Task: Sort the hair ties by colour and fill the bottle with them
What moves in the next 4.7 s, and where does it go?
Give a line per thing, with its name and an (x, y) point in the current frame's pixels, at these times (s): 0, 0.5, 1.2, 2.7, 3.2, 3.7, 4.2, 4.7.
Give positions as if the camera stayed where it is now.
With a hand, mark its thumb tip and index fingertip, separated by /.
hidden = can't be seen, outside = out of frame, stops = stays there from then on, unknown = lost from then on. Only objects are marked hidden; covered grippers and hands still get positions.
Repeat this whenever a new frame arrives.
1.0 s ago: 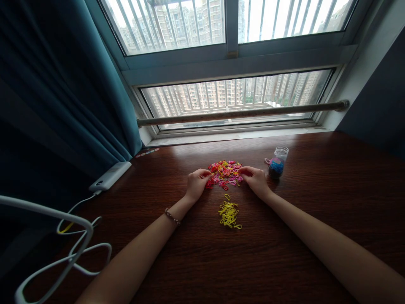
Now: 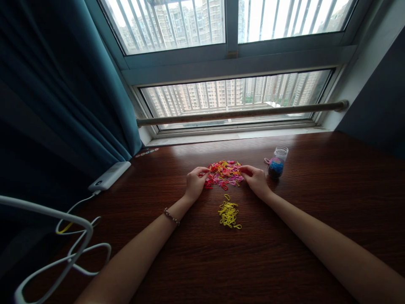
yellow hair tie: (209, 171) (229, 197) hidden hidden hidden hidden hidden hidden
left hand: (209, 172)/(211, 171) (230, 197)/(232, 198) (219, 181)/(223, 179) (225, 189)/(225, 190) (218, 180)/(223, 174) (216, 178)/(220, 174) (216, 177)/(217, 174) (218, 179)/(219, 180)
right hand: (242, 172)/(238, 170) (242, 171)/(239, 169) (220, 202)/(218, 204) (230, 180)/(232, 176) (231, 181)/(228, 178) (229, 185)/(223, 182) (231, 181)/(226, 179) (229, 184)/(226, 178)

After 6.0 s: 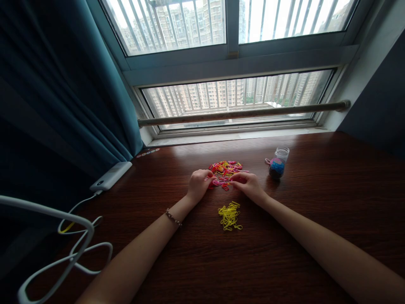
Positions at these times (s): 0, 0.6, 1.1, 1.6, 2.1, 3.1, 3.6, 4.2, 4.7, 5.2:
yellow hair tie: (230, 178) (230, 201) hidden hidden hidden hidden hidden hidden hidden hidden
yellow hair tie: hidden hidden hidden (212, 175) (230, 199) (228, 201) (228, 201) (228, 201) (228, 201) hidden
yellow hair tie: hidden hidden hidden hidden hidden hidden hidden hidden (214, 176) (234, 203)
left hand: (216, 178)/(213, 178) (212, 174)/(213, 173) (213, 178)/(213, 177) (211, 176)/(212, 175) (230, 194)/(231, 192) (218, 180)/(222, 175) (219, 181)/(222, 174) (213, 175)/(216, 170) (216, 179)/(218, 177) (233, 201)/(236, 199)
right hand: (230, 183)/(230, 181) (227, 196)/(226, 196) (227, 191)/(224, 190) (231, 182)/(229, 182) (242, 174)/(236, 172) (244, 171)/(236, 167) (244, 171)/(238, 168) (237, 177)/(233, 180) (238, 174)/(232, 174) (228, 181)/(227, 170)

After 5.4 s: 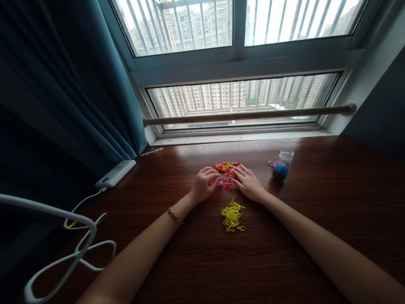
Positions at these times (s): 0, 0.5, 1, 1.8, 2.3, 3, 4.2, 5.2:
left hand: (221, 179)/(223, 179) (218, 178)/(221, 174) (220, 179)/(221, 175) (210, 174)/(211, 173) (214, 174)/(215, 173) (234, 205)/(238, 194) (219, 178)/(222, 171) (221, 180)/(224, 177)
right hand: (232, 181)/(231, 170) (242, 172)/(236, 163) (245, 171)/(237, 167) (244, 172)/(239, 175) (235, 181)/(231, 187) (235, 181)/(231, 179) (239, 183)/(232, 190) (244, 169)/(237, 168)

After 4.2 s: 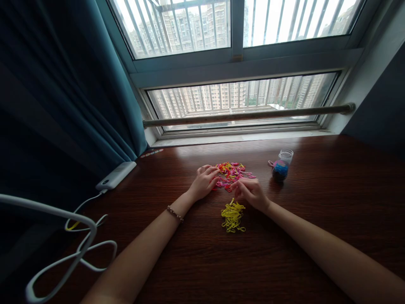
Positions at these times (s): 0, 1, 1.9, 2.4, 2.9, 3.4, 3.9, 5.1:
right hand: (238, 183)/(232, 190) (244, 169)/(236, 168) (243, 174)/(244, 171) (244, 173)/(244, 172) (245, 170)/(245, 171) (246, 169)/(246, 170) (242, 172)/(243, 173) (237, 181)/(231, 180)

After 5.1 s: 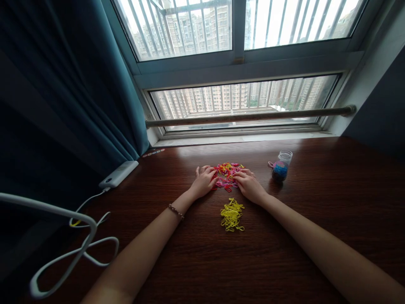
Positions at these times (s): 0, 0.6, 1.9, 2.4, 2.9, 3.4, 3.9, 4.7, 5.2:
left hand: (219, 179)/(219, 173) (211, 174)/(212, 174) (220, 179)/(222, 173) (222, 181)/(222, 176) (219, 179)/(219, 175) (215, 177)/(217, 177) (218, 179)/(222, 175) (218, 179)/(221, 175) (223, 184)/(225, 185)
right hand: (236, 181)/(231, 180) (237, 181)/(230, 179) (222, 210)/(221, 210) (234, 182)/(229, 179) (236, 180)/(231, 178) (238, 180)/(233, 176) (241, 180)/(237, 182) (238, 179)/(239, 179) (239, 177)/(236, 183)

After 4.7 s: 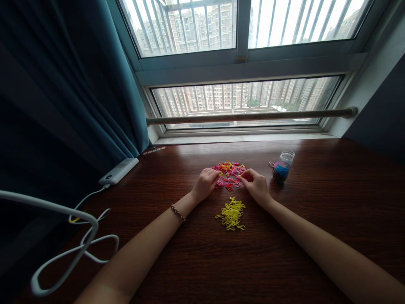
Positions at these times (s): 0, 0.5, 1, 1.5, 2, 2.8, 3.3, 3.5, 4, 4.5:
yellow hair tie: hidden hidden hidden hidden hidden hidden (227, 174) (231, 197) hidden hidden
left hand: (220, 178)/(223, 174) (225, 183)/(227, 184) (223, 177)/(227, 176) (217, 170)/(222, 161) (216, 172)/(222, 171) (215, 169)/(217, 166) (227, 179)/(228, 178) (228, 196)/(231, 195) (214, 168)/(215, 168) (215, 170)/(219, 171)
right hand: (239, 178)/(241, 178) (241, 176)/(237, 182) (246, 171)/(241, 169) (228, 174)/(222, 169) (232, 169)/(231, 174) (229, 172)/(225, 169) (230, 171)/(225, 170) (232, 168)/(227, 169) (239, 161)/(236, 169) (234, 166)/(237, 183)

